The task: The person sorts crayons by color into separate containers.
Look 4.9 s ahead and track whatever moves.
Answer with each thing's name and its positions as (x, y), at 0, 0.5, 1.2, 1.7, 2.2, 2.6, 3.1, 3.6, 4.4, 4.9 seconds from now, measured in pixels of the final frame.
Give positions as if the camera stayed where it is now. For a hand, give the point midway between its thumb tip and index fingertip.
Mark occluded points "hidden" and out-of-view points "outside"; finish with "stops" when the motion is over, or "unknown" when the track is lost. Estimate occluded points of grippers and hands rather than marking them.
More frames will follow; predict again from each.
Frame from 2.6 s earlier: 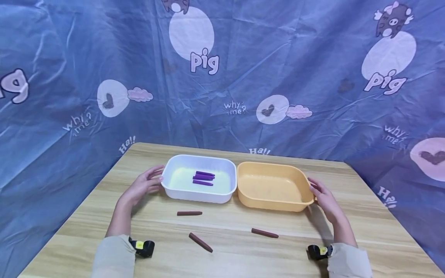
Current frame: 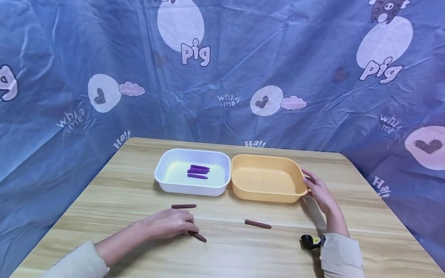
brown crayon: (196, 235) (199, 229) (222, 207) (250, 193) (260, 182) (261, 176) (260, 175) (262, 176) (260, 179) (260, 179)
left hand: (195, 237) (199, 232) (221, 207) (249, 193) (261, 183) (262, 177) (263, 176) (264, 175) (266, 177) (264, 201)

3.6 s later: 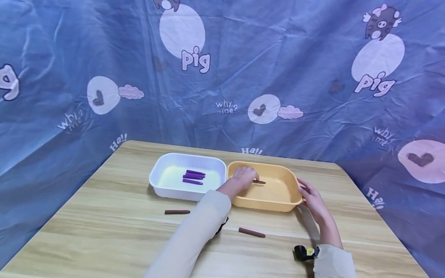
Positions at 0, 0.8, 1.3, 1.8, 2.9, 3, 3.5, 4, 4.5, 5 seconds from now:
brown crayon: (252, 232) (252, 232) (252, 232) (252, 232) (254, 231) (255, 229) (261, 220) (266, 198) (264, 183) (257, 183)
left hand: (259, 181) (261, 182) (257, 207) (260, 225) (255, 231) (256, 229) (262, 220) (266, 199) (263, 183) (257, 184)

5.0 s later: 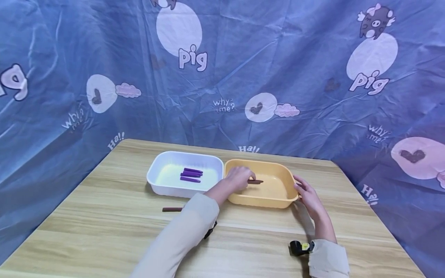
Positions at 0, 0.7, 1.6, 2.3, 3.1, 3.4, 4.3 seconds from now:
left hand: (255, 182) (254, 184) (246, 175) (215, 192) (176, 210) (174, 209) (177, 212)

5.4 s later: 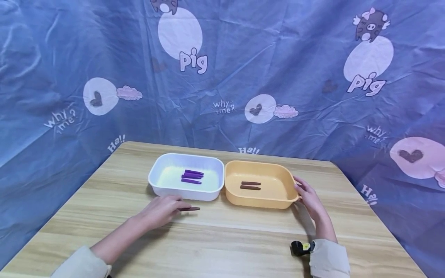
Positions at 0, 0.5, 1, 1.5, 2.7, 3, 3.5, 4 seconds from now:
brown crayon: (188, 208) (200, 203) (214, 199) (225, 194) (251, 181) (252, 180) (255, 183) (253, 190)
left hand: (188, 211) (198, 204) (212, 199) (225, 196) (249, 180) (250, 179) (255, 184) (254, 190)

